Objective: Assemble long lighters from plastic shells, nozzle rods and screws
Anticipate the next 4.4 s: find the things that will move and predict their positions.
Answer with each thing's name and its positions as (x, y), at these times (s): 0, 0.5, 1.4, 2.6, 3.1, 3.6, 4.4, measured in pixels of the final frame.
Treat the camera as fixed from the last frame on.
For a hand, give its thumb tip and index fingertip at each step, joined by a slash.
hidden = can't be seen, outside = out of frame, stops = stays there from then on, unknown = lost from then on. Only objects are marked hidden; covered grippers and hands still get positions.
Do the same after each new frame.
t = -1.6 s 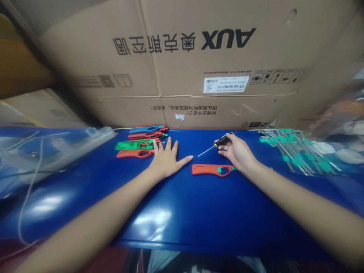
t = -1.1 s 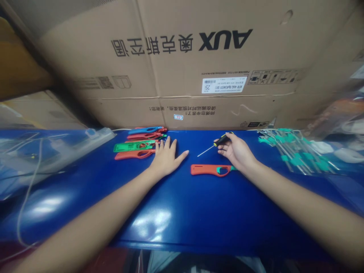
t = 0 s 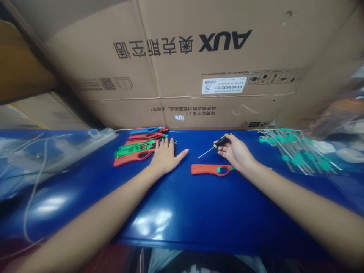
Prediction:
black and yellow screwdriver: (217, 145) (211, 143) (198, 140) (200, 138) (219, 149) stops
left hand: (187, 150)/(172, 139) (174, 137)/(171, 132) (164, 134)/(171, 133) (170, 138)/(173, 134) (196, 158)/(195, 153) (194, 155)/(195, 152) (188, 152)/(192, 148)
right hand: (225, 135)/(223, 138) (218, 135)/(221, 138) (200, 139)/(201, 137) (206, 134)/(208, 134) (226, 141)/(229, 140) (230, 142)/(232, 142) (227, 143)/(228, 142)

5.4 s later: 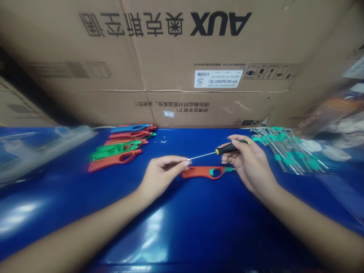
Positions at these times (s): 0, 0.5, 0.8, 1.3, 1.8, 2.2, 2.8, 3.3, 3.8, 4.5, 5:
black and yellow screwdriver: (220, 150) (224, 154) (226, 161) (222, 168) (230, 169) (240, 150) (233, 164) (226, 173) (223, 174) (220, 174) (219, 175)
orange long lighter with nozzle: (205, 172) (205, 172) (205, 172) (205, 172) (205, 172) (205, 172) (216, 182) (213, 184) (211, 186) stops
small silver screw: (188, 160) (192, 171) (195, 181) (199, 196) (205, 194) (213, 184) hidden hidden hidden hidden hidden
left hand: (189, 164)/(189, 161) (193, 173)/(194, 173) (195, 184)/(195, 186) (202, 198)/(200, 201) (206, 198)/(205, 198) (191, 179)/(196, 159) (206, 200)/(211, 184) (204, 199)/(210, 186) stops
right hand: (230, 140)/(232, 138) (233, 142)/(236, 137) (231, 153)/(235, 139) (216, 176)/(223, 145) (223, 180)/(227, 143) (233, 158)/(249, 123) (221, 175)/(237, 140) (215, 183)/(233, 151) (214, 185)/(229, 153) (211, 185)/(224, 155) (211, 180)/(211, 158)

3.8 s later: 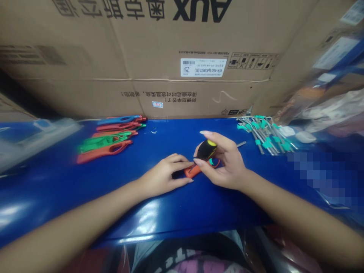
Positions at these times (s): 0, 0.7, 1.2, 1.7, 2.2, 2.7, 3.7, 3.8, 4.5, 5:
black and yellow screwdriver: (204, 153) (202, 153) (200, 154) (198, 151) (206, 156) (200, 153) (199, 152) (198, 153) (197, 146) (201, 153)
right hand: (197, 165)/(206, 133) (196, 165)/(203, 135) (195, 161)/(191, 139) (207, 151)/(193, 133) (208, 153)/(200, 142) (207, 153)/(193, 135) (206, 151)/(192, 136) (207, 150)/(191, 139) (203, 147)/(191, 126) (199, 158)/(190, 139)

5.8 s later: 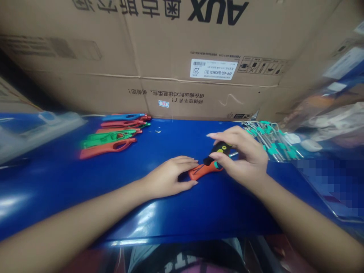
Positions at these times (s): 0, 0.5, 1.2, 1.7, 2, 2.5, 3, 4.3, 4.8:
black and yellow screwdriver: (215, 154) (205, 153) (206, 161) (210, 158) (211, 156) (204, 152) (202, 159) (208, 154) (204, 162)
left hand: (197, 184)/(202, 168) (196, 184)/(204, 170) (196, 183)/(203, 172) (197, 184)/(202, 173) (198, 184)/(203, 171) (198, 185)/(202, 171) (200, 184)/(203, 174) (202, 185)/(203, 177) (201, 184)/(201, 178)
right hand: (213, 152)/(209, 135) (211, 156)/(199, 136) (213, 161)/(197, 149) (208, 160)/(198, 143) (206, 158)/(199, 142) (210, 156)/(198, 139) (204, 167)/(190, 149) (199, 161)/(201, 141) (207, 165)/(194, 151)

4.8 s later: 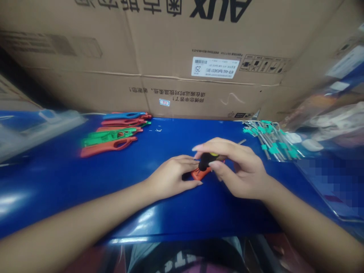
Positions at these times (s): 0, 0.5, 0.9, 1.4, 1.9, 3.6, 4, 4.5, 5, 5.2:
black and yellow screwdriver: (206, 161) (211, 158) (211, 160) (209, 162) (226, 144) (246, 135) (246, 134) (250, 137) (255, 141) (255, 141)
orange long lighter with nozzle: (203, 172) (205, 170) (203, 171) (204, 171) (206, 165) (194, 119) stops
orange lighter shell half with slot: (108, 147) (108, 147) (108, 147) (108, 147) (108, 147) (108, 147) (108, 147) (109, 140) (117, 145) (156, 151)
left hand: (202, 183)/(202, 177) (203, 184)/(204, 174) (202, 184)/(204, 175) (203, 184)/(203, 175) (198, 182)/(200, 168) (185, 121)/(185, 116) (184, 135)/(187, 132) (134, 142)/(131, 136) (138, 149)/(132, 149) (166, 158)/(167, 153)
right hand: (209, 164)/(196, 149) (213, 161)/(204, 151) (215, 162)/(202, 149) (213, 164)/(199, 154) (225, 140)/(220, 130) (238, 140)/(240, 136) (245, 140)/(243, 137) (222, 144)/(225, 140) (234, 143)/(238, 140) (223, 148)/(223, 141)

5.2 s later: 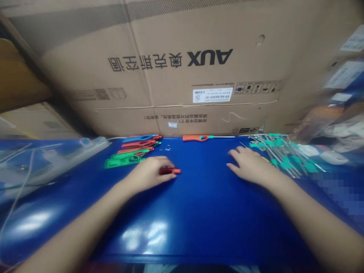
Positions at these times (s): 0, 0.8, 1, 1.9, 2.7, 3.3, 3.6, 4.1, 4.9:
orange lighter shell half with slot: (163, 171) (199, 174) (202, 173) (207, 185) (206, 182) (206, 185) (209, 183) (209, 183) (197, 179)
metal nozzle rod with green trigger: hidden hidden hidden hidden hidden hidden hidden (281, 146) (216, 163)
left hand: (175, 175)/(175, 171) (187, 179)/(187, 169) (193, 178)/(188, 170) (192, 183)/(201, 178) (190, 178)/(198, 177) (195, 192)/(202, 178) (194, 189)/(201, 177) (194, 188)/(202, 179) (189, 184)/(193, 177)
right hand: (229, 164)/(230, 156) (214, 184)/(215, 182) (213, 171)/(214, 173) (219, 181)/(216, 178) (218, 180)/(216, 179) (218, 179)/(215, 178) (229, 152)/(228, 154) (270, 147)/(272, 149) (224, 166)/(222, 167)

